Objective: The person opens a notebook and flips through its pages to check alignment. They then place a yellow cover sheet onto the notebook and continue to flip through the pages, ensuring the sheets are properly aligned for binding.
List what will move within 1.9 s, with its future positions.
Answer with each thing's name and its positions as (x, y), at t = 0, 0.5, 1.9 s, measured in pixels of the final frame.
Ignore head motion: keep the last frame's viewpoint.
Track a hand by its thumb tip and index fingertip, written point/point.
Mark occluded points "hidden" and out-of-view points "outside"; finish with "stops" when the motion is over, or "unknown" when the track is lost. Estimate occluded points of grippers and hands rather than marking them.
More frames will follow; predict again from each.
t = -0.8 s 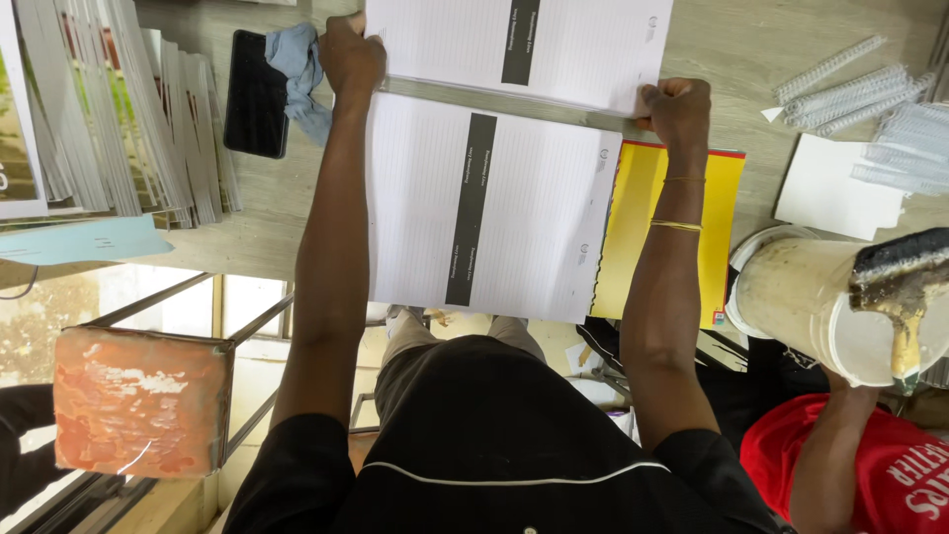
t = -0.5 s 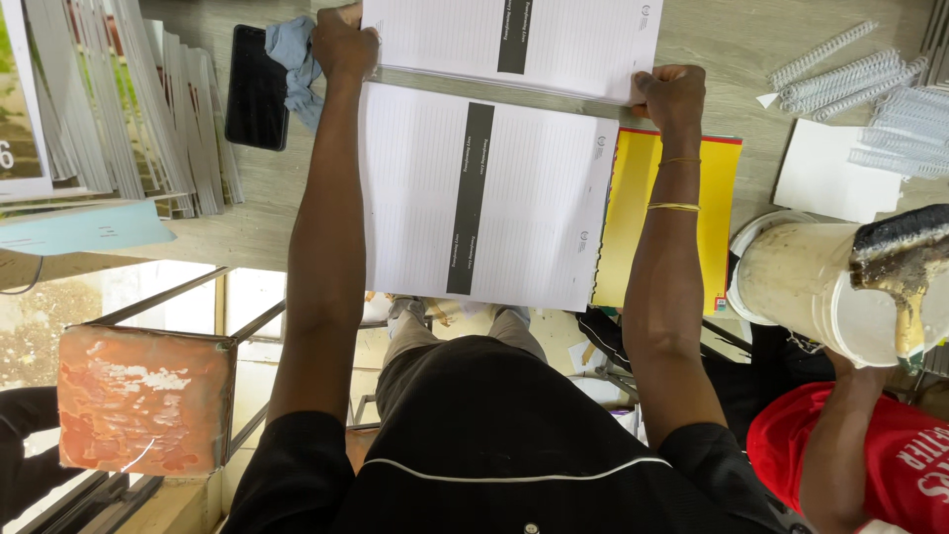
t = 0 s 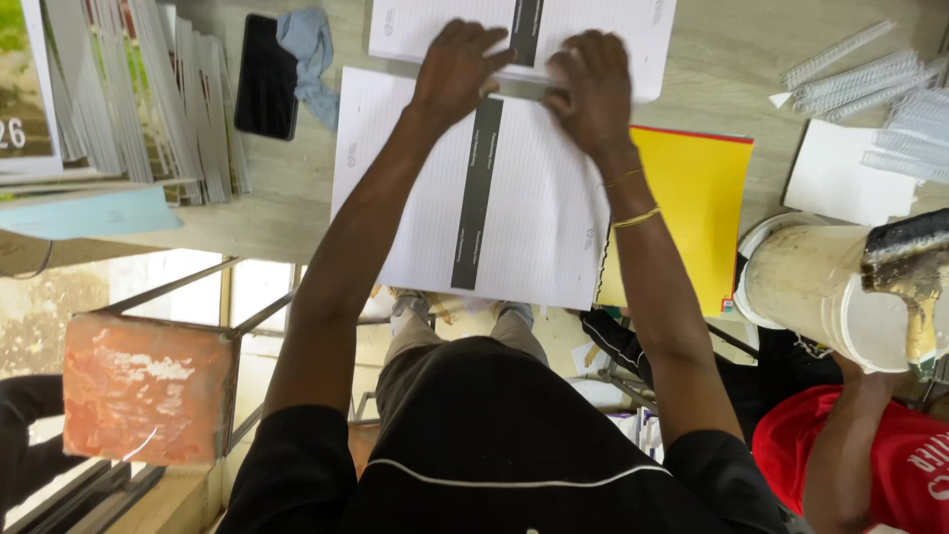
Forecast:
left hand: (494, 74)/(513, 47) (471, 67)/(503, 58) (385, 29)/(355, 18)
right hand: (536, 87)/(560, 60) (541, 80)/(538, 64) (646, 71)/(646, 81)

